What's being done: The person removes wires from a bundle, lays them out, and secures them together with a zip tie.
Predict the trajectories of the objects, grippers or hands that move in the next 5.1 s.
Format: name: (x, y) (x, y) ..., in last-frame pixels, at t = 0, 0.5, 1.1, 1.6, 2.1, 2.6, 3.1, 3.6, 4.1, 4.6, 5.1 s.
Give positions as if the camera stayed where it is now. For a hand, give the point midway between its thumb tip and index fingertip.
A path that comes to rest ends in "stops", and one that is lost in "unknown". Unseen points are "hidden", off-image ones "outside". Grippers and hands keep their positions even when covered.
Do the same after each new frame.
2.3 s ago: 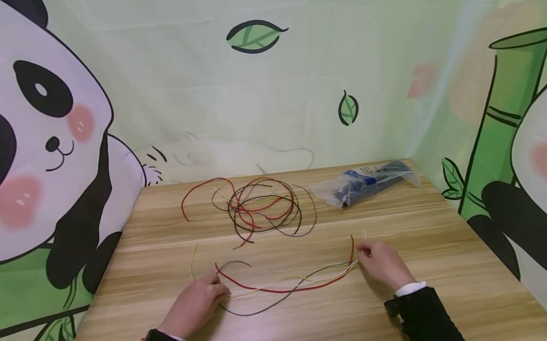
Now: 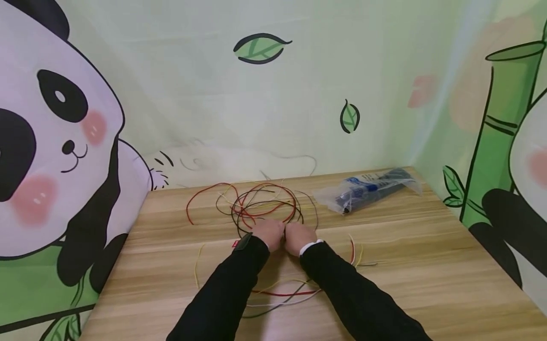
purple wire: (317, 224) (317, 224) (286, 238) (285, 239) (278, 241) (272, 235) (274, 221) (276, 202) (276, 200) (272, 220) (284, 246)
left hand: (276, 231) (275, 233) (277, 233) (270, 239) (252, 244) (238, 239) (228, 223) (225, 202) (215, 203) (196, 232) (201, 259)
right hand: (285, 234) (285, 234) (285, 235) (290, 235) (291, 233) (299, 228) (307, 219) (317, 202) (323, 200) (339, 210) (356, 230)

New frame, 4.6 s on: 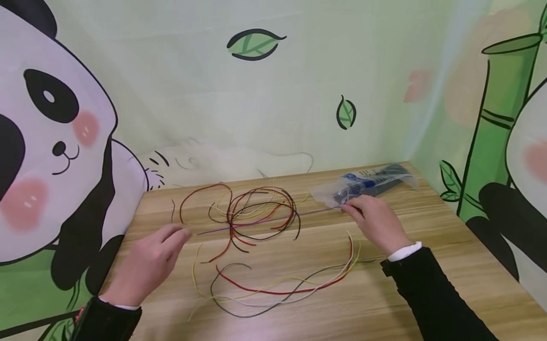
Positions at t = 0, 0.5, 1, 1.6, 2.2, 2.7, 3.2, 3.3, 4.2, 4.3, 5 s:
purple wire: (267, 221) (280, 248) (289, 285) (289, 291) (288, 293) (275, 293) stops
red wire: (231, 190) (231, 190) (231, 190) (231, 190) (231, 190) (231, 190) (231, 190) (231, 191) (238, 205) (240, 208) (262, 222)
left hand: (192, 233) (197, 260) (216, 286) (223, 289) (221, 287) (220, 251) (229, 235) (231, 234) (263, 232) (265, 235) (252, 258)
right hand: (336, 208) (353, 227) (351, 246) (352, 241) (366, 225) (310, 232) (263, 259) (262, 258) (259, 232) (260, 232) (267, 229)

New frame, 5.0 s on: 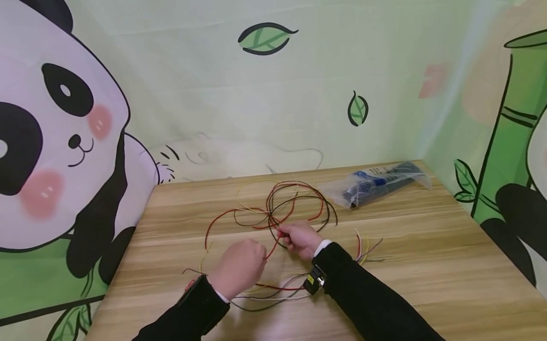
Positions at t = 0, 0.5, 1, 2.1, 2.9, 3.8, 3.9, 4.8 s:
red wire: (270, 218) (274, 232) (258, 237) (242, 235) (291, 280) (293, 293) stops
left hand: (259, 253) (223, 270) (182, 277) (145, 243) (198, 259) (200, 266) (201, 263) (241, 258)
right hand: (275, 225) (274, 220) (279, 214) (318, 211) (364, 248) (357, 258) (357, 258) (335, 252)

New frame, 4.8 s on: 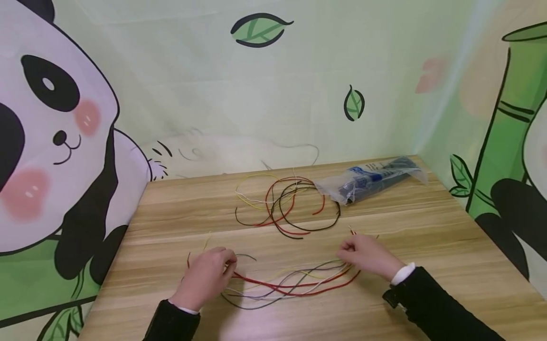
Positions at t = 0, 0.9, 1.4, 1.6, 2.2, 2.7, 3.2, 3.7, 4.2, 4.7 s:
black wire: (301, 189) (299, 188) (300, 188) (299, 188) (297, 189) (270, 197) (241, 214) (247, 223) (256, 222) (274, 246)
left hand: (236, 257) (267, 221) (273, 226) (271, 226) (271, 223) (251, 212) (235, 204) (211, 201) (188, 209) (203, 232)
right hand: (332, 249) (282, 231) (286, 230) (286, 232) (280, 233) (279, 238) (280, 238) (290, 239) (319, 230) (344, 227)

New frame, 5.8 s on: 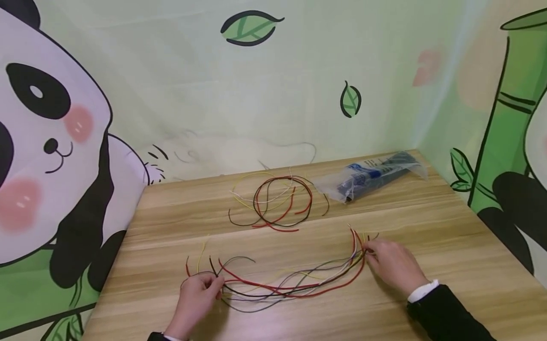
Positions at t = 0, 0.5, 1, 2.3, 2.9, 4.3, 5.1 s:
black wire: (279, 177) (279, 177) (279, 177) (279, 177) (278, 179) (273, 182) (268, 225)
left hand: (224, 275) (226, 277) (227, 278) (266, 229) (277, 220) (256, 214) (229, 218)
right hand: (353, 245) (353, 244) (350, 246) (295, 232) (286, 226) stops

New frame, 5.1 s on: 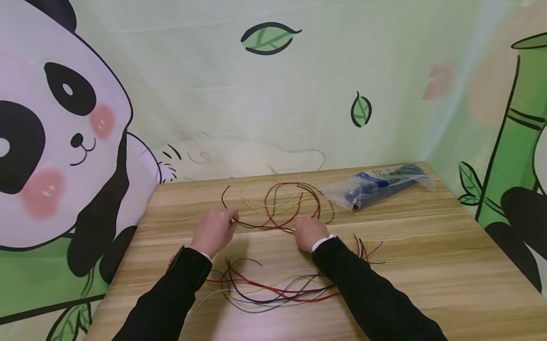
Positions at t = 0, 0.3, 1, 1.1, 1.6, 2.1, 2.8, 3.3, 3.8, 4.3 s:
black wire: (275, 227) (274, 232) (271, 236) (270, 237) (266, 242) (261, 244) (265, 248) (274, 272) (288, 295) (292, 300)
left hand: (238, 218) (238, 234) (239, 254) (237, 257) (227, 266) (213, 274) (206, 279) (209, 271) (224, 274) (228, 285)
right hand: (294, 227) (294, 228) (293, 224) (293, 224) (295, 223) (302, 220) (316, 212) (323, 220) (355, 241) (354, 260)

